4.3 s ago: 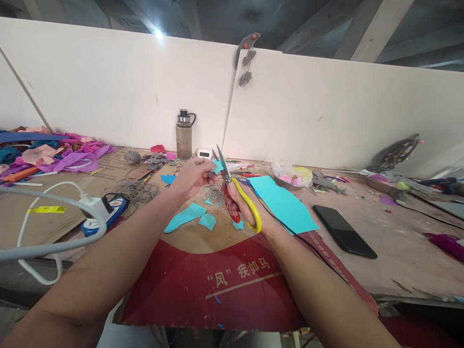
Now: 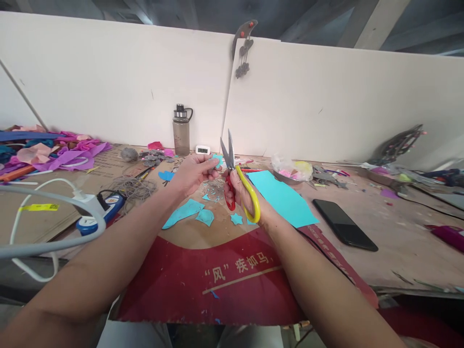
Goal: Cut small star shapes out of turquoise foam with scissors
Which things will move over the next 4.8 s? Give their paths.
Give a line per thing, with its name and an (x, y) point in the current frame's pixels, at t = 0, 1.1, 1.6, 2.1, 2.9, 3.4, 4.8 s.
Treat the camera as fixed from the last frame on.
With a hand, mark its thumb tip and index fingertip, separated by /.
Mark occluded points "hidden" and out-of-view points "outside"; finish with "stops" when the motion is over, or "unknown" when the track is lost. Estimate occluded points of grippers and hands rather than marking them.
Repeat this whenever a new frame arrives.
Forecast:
scissors with yellow and red handles: (234, 178) (229, 183) (229, 183) (227, 182) (229, 183) (229, 182) (251, 174)
small turquoise foam star: (218, 161) (212, 160) (212, 161) (212, 160) (213, 162) (215, 161) (228, 174)
left hand: (225, 159)/(218, 166) (220, 161)/(212, 166) (219, 161)/(212, 166) (220, 161)/(212, 166) (218, 161)/(213, 164) (220, 161)/(214, 164) (223, 174)/(228, 169)
right hand: (229, 170)/(228, 184) (224, 179)/(220, 187) (223, 180)/(221, 190) (222, 179)/(222, 189) (222, 175)/(219, 188) (224, 174)/(220, 186) (231, 174)/(241, 165)

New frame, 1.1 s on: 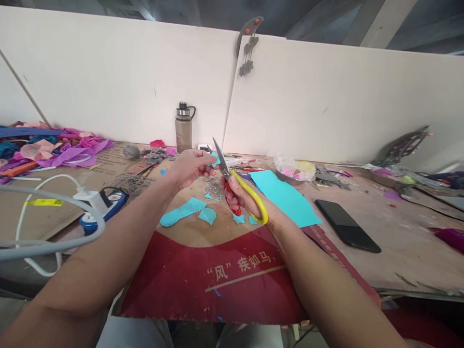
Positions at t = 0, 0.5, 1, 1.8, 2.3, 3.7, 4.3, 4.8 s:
scissors with yellow and red handles: (232, 182) (232, 181) (231, 181) (232, 181) (232, 180) (254, 173) (258, 172) (262, 169)
small turquoise foam star: (215, 159) (215, 159) (215, 158) (216, 160) (218, 159) (231, 173) (231, 169) (233, 177)
left hand: (223, 159)/(215, 164) (222, 159)/(215, 164) (223, 159)/(215, 164) (222, 159)/(216, 163) (223, 159)/(217, 163) (226, 173)/(231, 168) (230, 168)/(224, 174) (232, 176)/(227, 183)
right hand: (228, 177)/(222, 186) (227, 178)/(224, 188) (225, 177)/(225, 187) (225, 174)/(222, 186) (228, 172)/(223, 185) (234, 172)/(245, 164) (243, 167)/(249, 163) (245, 167)/(253, 162)

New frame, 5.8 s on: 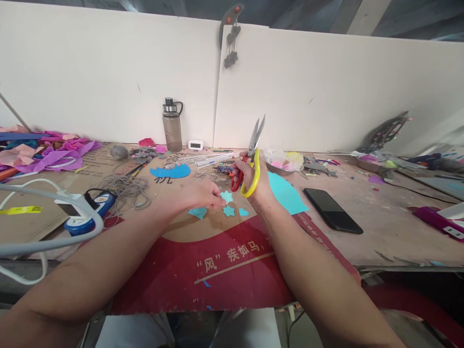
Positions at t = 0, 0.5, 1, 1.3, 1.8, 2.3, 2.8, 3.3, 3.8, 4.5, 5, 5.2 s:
scissors with yellow and red handles: (250, 160) (248, 162) (247, 163) (242, 165) (238, 167) (230, 169) (237, 161) (226, 171) (226, 172) (228, 172) (231, 170) (231, 168)
small turquoise foam star: (226, 197) (229, 210) stops
small squarish turquoise foam piece: (198, 213) (198, 213) (199, 211) (197, 211) (187, 195) (192, 157) (187, 154) (196, 149) (202, 132) (192, 152) (204, 170) (204, 169)
left hand: (226, 204)/(216, 208) (230, 216)/(217, 217) (198, 214)/(204, 203) (197, 216)/(200, 206) (193, 202)/(191, 199) (202, 159)/(193, 162) (197, 157)/(193, 161) (206, 153)/(201, 159) (214, 135)/(205, 140) (199, 155)/(194, 159) (205, 175)/(199, 172) (204, 173)/(199, 170)
right hand: (235, 161)/(243, 154) (233, 163)/(240, 156) (232, 162)/(240, 157) (226, 163)/(235, 160) (222, 161)/(227, 161) (212, 174)/(224, 160) (226, 150)/(227, 154) (213, 172)/(214, 172) (212, 172)/(219, 179) (215, 170)/(219, 169) (219, 167)/(223, 166) (220, 165)/(224, 165)

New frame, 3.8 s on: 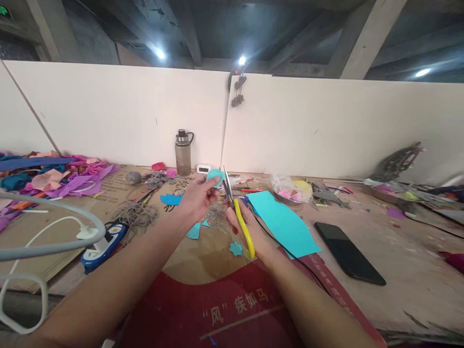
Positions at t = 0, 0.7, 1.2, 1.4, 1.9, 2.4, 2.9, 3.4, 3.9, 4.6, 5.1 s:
small squarish turquoise foam piece: (215, 178) (204, 187) (214, 201) (213, 199) (165, 161) (162, 165) (210, 181) (215, 187) stops
left hand: (225, 177)/(217, 179) (210, 188)/(204, 191) (214, 203)/(209, 201) (214, 201)/(209, 199) (172, 162)/(166, 165) (166, 162)/(163, 168) (217, 180)/(210, 182) (224, 186)/(218, 190) stops
right hand: (222, 210)/(229, 215) (225, 206)/(229, 202) (229, 202)/(233, 199) (230, 201)/(234, 199) (229, 202)/(233, 200) (228, 202)/(231, 201) (226, 204)/(227, 205) (224, 208)/(225, 215) stops

